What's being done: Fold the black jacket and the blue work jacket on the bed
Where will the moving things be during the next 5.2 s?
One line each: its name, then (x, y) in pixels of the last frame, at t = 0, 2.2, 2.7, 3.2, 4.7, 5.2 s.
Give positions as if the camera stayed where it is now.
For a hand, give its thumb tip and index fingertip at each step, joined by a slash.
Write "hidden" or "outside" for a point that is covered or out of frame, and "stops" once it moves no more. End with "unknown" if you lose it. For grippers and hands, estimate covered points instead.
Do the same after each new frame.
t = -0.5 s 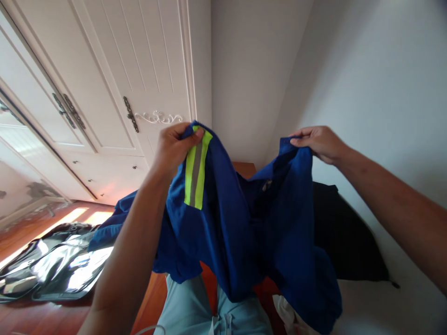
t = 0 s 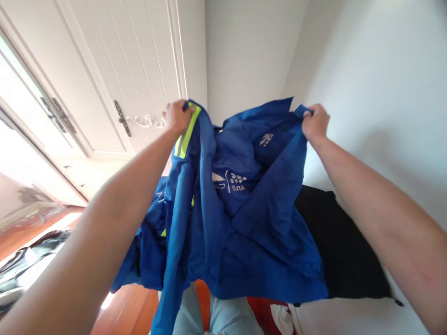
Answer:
blue work jacket with yellow reflective stripes: (237, 209) (228, 240) (235, 240) (240, 248) hidden (230, 242)
left hand: (201, 121)/(192, 117) (192, 217)/(184, 214) (193, 202)/(194, 209) (208, 221)/(205, 222) unknown
right hand: (306, 116)/(305, 113) (255, 193)/(260, 191) (272, 189)/(271, 198) (267, 214)/(263, 200) unknown

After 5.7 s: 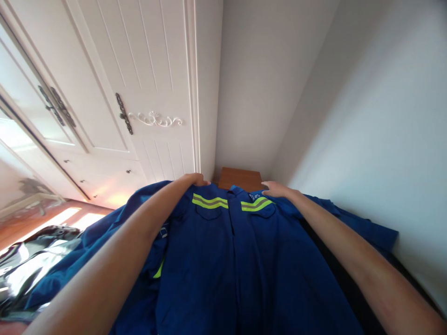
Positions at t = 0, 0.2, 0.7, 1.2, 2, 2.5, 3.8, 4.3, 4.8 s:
blue work jacket with yellow reflective stripes: (235, 262) (233, 259) (238, 249) (236, 261) (239, 262) (239, 264) (237, 301) (236, 295) (243, 293)
left hand: (210, 186)/(201, 182) (206, 193)/(204, 187) (210, 173)/(208, 166) (234, 204)/(228, 196) (234, 210)/(229, 201) (236, 220)/(232, 215) outside outside unknown
right hand: (263, 193)/(260, 184) (254, 198)/(255, 195) (278, 182)/(278, 182) (239, 192)/(240, 191) (256, 182)/(252, 188) (235, 202)/(232, 198) (201, 285)/(198, 254) (235, 331)/(229, 291) (274, 329)/(271, 290)

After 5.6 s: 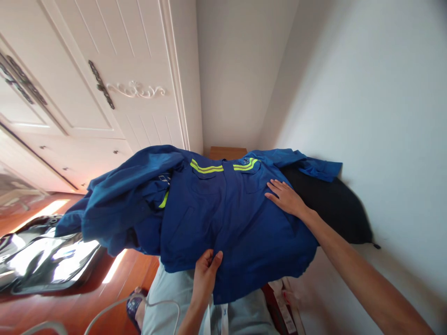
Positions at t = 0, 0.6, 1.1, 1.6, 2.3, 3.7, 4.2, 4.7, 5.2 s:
left hand: (222, 251)/(216, 264) (227, 247)/(227, 261) (211, 261)/(213, 262) (215, 270)/(211, 265) (219, 294)/(216, 283) (221, 270)/(222, 281) (209, 271)/(209, 284) (216, 275)/(223, 283) (241, 228)/(232, 217)
right hand: (266, 195)/(267, 184) (235, 188)/(234, 179) (228, 201)/(225, 188) (240, 286)/(250, 302) (248, 286)/(248, 271) (229, 287)/(237, 254) (224, 278)/(228, 267) (251, 283)/(254, 259) (252, 300)/(255, 291)

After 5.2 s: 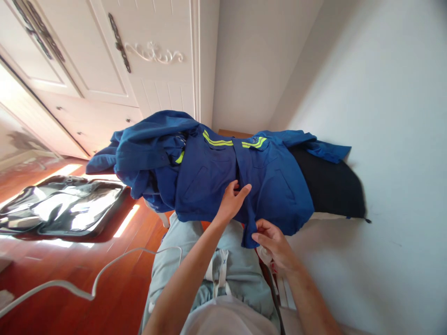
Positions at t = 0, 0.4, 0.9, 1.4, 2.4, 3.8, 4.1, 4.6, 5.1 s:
blue work jacket with yellow reflective stripes: (239, 181) (239, 180) (239, 178) (240, 176) (240, 172) (240, 172) (241, 173) (241, 166) (240, 163)
left hand: (248, 186)/(238, 181) (253, 186)/(257, 180) (263, 184)/(263, 185) (240, 138)/(240, 139) (241, 134)/(240, 135) (231, 201)/(233, 200) (230, 192)/(229, 182) (211, 172)/(211, 171) (214, 169)/(207, 169)
right hand: (252, 235)/(255, 234) (253, 166)/(254, 163) (243, 148)/(243, 148) (246, 147)/(247, 148) (241, 141)/(243, 140) (255, 133)/(254, 132) (249, 135)/(251, 134) (226, 153)/(229, 160) (223, 203)/(223, 194)

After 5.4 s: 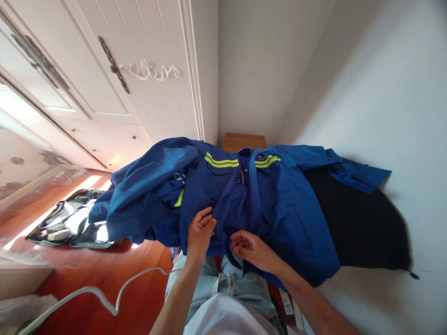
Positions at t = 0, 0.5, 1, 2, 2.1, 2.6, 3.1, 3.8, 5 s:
left hand: (218, 218)/(212, 209) (224, 232)/(223, 223) (229, 237)/(231, 228) (234, 186)/(237, 184) (233, 173)/(234, 169) (238, 161)/(237, 163) (225, 146)/(224, 149) (232, 211)/(219, 194) (205, 215)/(205, 210)
right hand: (233, 249)/(230, 241) (232, 173)/(234, 171) unknown

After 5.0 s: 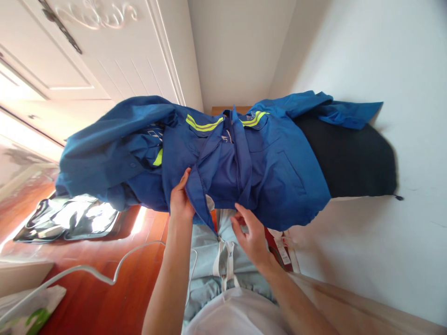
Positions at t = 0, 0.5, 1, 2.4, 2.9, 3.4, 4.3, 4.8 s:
blue work jacket with yellow reflective stripes: (232, 163) (231, 165) (233, 165) (231, 169) (231, 170) (232, 170) (237, 173) (238, 177)
left hand: (189, 173)/(190, 170) (224, 185)/(219, 175) (228, 207)/(224, 197) unknown
right hand: (232, 220)/(229, 205) (243, 220)/(252, 219) (262, 222)/(265, 199) (240, 172)/(231, 169) (232, 179)/(232, 178) (238, 198)/(239, 199) (251, 219)/(255, 214) (278, 226)/(278, 231)

